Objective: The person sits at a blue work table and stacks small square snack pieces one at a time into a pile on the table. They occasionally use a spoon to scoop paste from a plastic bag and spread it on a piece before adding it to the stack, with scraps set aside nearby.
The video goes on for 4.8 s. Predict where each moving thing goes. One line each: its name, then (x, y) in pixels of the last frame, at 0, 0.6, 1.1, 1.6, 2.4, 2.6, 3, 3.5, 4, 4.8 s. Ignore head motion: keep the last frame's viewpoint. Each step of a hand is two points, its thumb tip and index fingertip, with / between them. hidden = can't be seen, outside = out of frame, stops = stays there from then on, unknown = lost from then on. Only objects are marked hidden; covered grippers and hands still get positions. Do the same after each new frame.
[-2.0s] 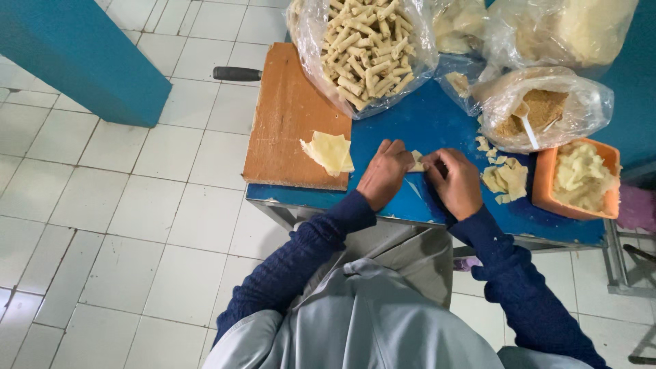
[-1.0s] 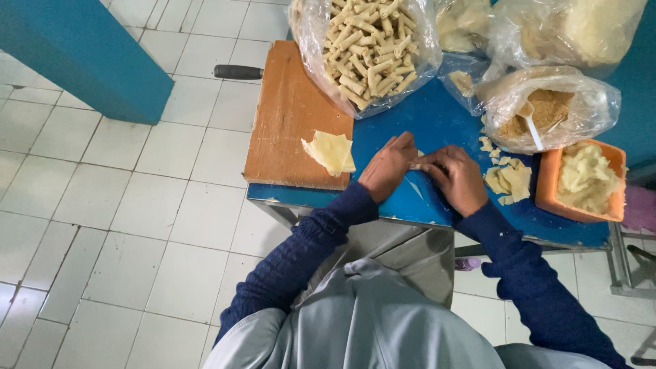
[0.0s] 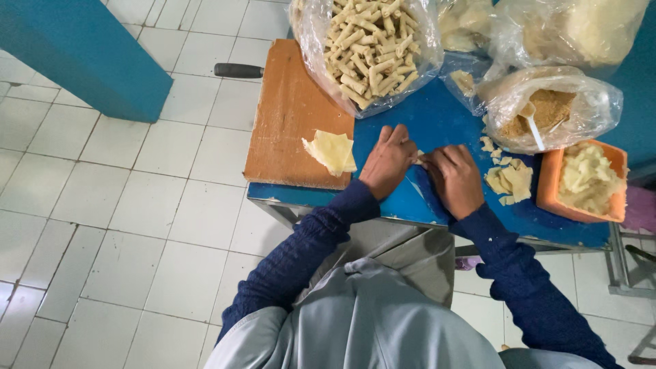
small rolled pastry stick: (418, 156) (412, 148) (409, 32) hidden hidden hidden hidden hidden hidden hidden
stack of pale yellow pastry wrappers: (331, 152) (331, 152) (331, 152) (332, 145) (339, 151) (338, 152) (383, 154) (409, 155) (408, 165) (405, 167)
thin triangular pastry wrapper: hidden hidden hidden hidden (446, 110) (420, 134) stops
left hand: (413, 159)/(413, 157) (403, 153)/(404, 139) (320, 146)/(307, 134) (325, 139)/(319, 135) (327, 150)/(323, 136) (328, 149)/(322, 136) (371, 152)/(368, 145) (411, 169)/(409, 148) (409, 173)/(403, 141) (399, 170)/(389, 149)
right hand: (426, 164)/(426, 158) (436, 164)/(422, 145) (424, 79)/(426, 48) (326, 159)/(339, 148) (449, 121)/(447, 119) (439, 142)/(433, 140) (432, 157)/(432, 147) (418, 170)/(422, 160) (419, 171)/(422, 166) (469, 130)/(470, 129)

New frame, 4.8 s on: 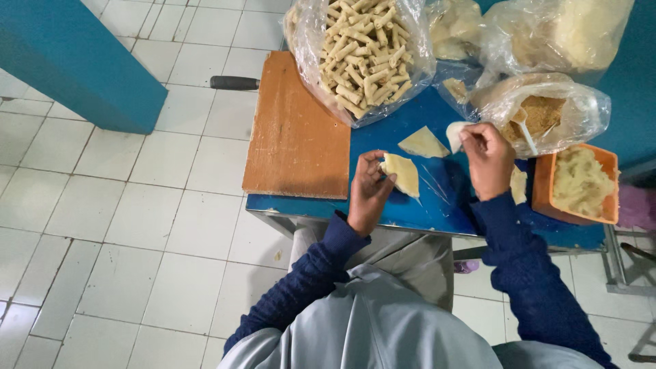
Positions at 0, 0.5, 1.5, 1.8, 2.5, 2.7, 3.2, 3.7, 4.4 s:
thin triangular pastry wrapper: (457, 134) (419, 148) (425, 148) stops
thin triangular pastry wrapper: hidden hidden hidden hidden hidden hidden (421, 175) (437, 171) (425, 153)
left hand: (395, 177)/(386, 156) (397, 177)/(389, 156) (405, 180)/(396, 156) (404, 181)/(396, 157) (404, 185)/(401, 164) (407, 186)/(404, 166) (400, 178)/(396, 165) (391, 176)/(384, 164) (385, 175)/(376, 163)
right hand: (463, 136)/(464, 134) (424, 157)/(425, 154) (417, 181)/(413, 181) (423, 181)/(416, 182) (420, 179)/(417, 181) (419, 179)/(415, 181) (437, 172)/(425, 174) (449, 170)/(449, 166) (421, 167)/(416, 157)

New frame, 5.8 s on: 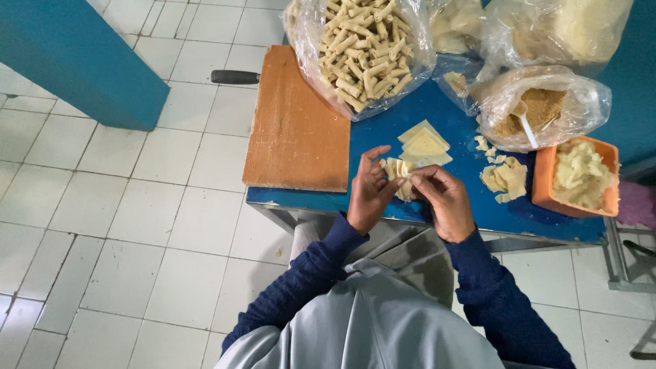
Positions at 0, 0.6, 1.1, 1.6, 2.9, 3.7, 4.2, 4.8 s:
stack of pale yellow pastry wrappers: (398, 174) (400, 177) (403, 178) (396, 171) (398, 176) (387, 182) (401, 176) (397, 179)
thin triangular pastry wrapper: hidden hidden hidden (447, 159) (424, 157) stops
torn pastry wrapper: hidden hidden hidden hidden (413, 172) (458, 155) (507, 174) (507, 174)
left hand: (403, 181)/(389, 148) (404, 183)/(390, 150) (401, 182)/(393, 151) (392, 174)/(376, 143) (395, 175)/(382, 165) (379, 180)/(373, 176) (389, 179)/(386, 154) (388, 181)/(384, 158)
right hand: (417, 179)/(414, 178) (418, 183)/(415, 183) (423, 182)/(419, 182) (474, 156)/(470, 153) (423, 174)/(421, 172) (471, 141)/(468, 135) (413, 193)/(417, 176) (404, 183)/(409, 178)

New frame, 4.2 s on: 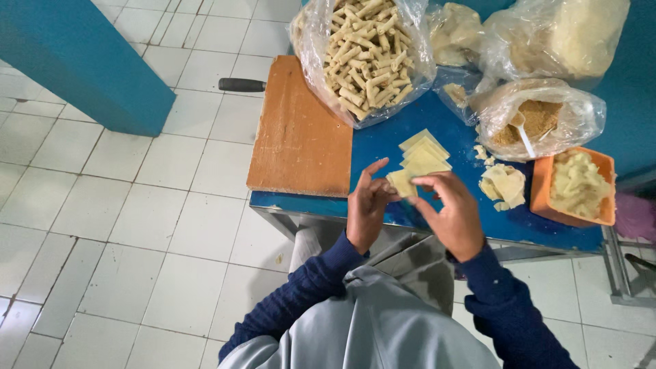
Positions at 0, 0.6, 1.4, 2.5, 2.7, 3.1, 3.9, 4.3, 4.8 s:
stack of pale yellow pastry wrappers: (402, 183) (397, 187) (381, 185) (400, 188) (395, 190) (400, 192) (380, 180) (421, 191) (421, 185)
thin triangular pastry wrapper: hidden hidden hidden hidden (406, 191) (429, 178) (417, 180) (424, 179) (424, 179)
left hand: (389, 186)/(387, 162) (389, 189)/(385, 165) (377, 182)/(369, 161) (388, 182)/(378, 151) (395, 187)/(378, 152) (390, 194)/(372, 151) (375, 187)/(370, 158) (408, 194)/(407, 168) (407, 196)/(409, 158)
right hand: (413, 200)/(418, 184) (404, 191)/(410, 186) (436, 166)/(437, 164) (410, 187)/(410, 183) (412, 192)/(405, 189) (446, 172)/(442, 173) (418, 193)/(414, 181) (431, 185)/(433, 184) (425, 182)/(439, 169)

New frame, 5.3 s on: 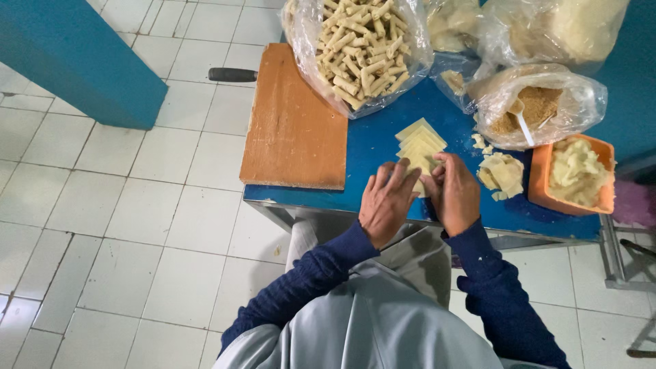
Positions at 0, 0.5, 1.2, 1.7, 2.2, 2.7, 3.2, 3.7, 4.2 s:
left hand: (414, 197)/(417, 169) (416, 204)/(417, 183) (413, 202)/(418, 182) (411, 200)/(417, 180) (410, 198)/(410, 174) (408, 197)/(411, 176) (416, 194)/(411, 174) (419, 198)/(412, 173) (413, 175)/(410, 147)
right hand: (420, 175)/(436, 156) (568, 218)/(606, 197) (557, 215)/(593, 198) (560, 205)/(590, 186) (451, 188)/(424, 166) (452, 186)/(424, 168) (452, 174)/(417, 152) (463, 155)/(440, 137) (448, 154)/(427, 135)

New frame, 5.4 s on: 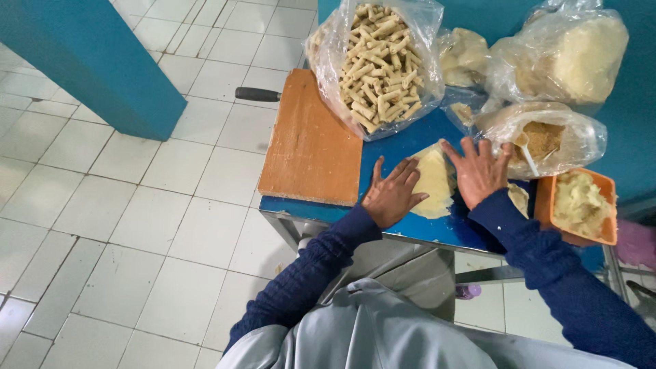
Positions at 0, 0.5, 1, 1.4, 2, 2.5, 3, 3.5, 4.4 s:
white plastic spoon: (525, 151) (525, 151) (525, 151) (525, 151) (525, 151) (525, 151) (521, 149) (551, 152) (550, 129)
right hand: (465, 159)/(443, 141) (587, 264)/(597, 231) (558, 277)/(576, 245) (592, 274)/(616, 247) (570, 262)/(627, 237) (543, 255)/(568, 228) (523, 161)/(533, 159) (573, 156)/(573, 156) (561, 133)/(552, 126)

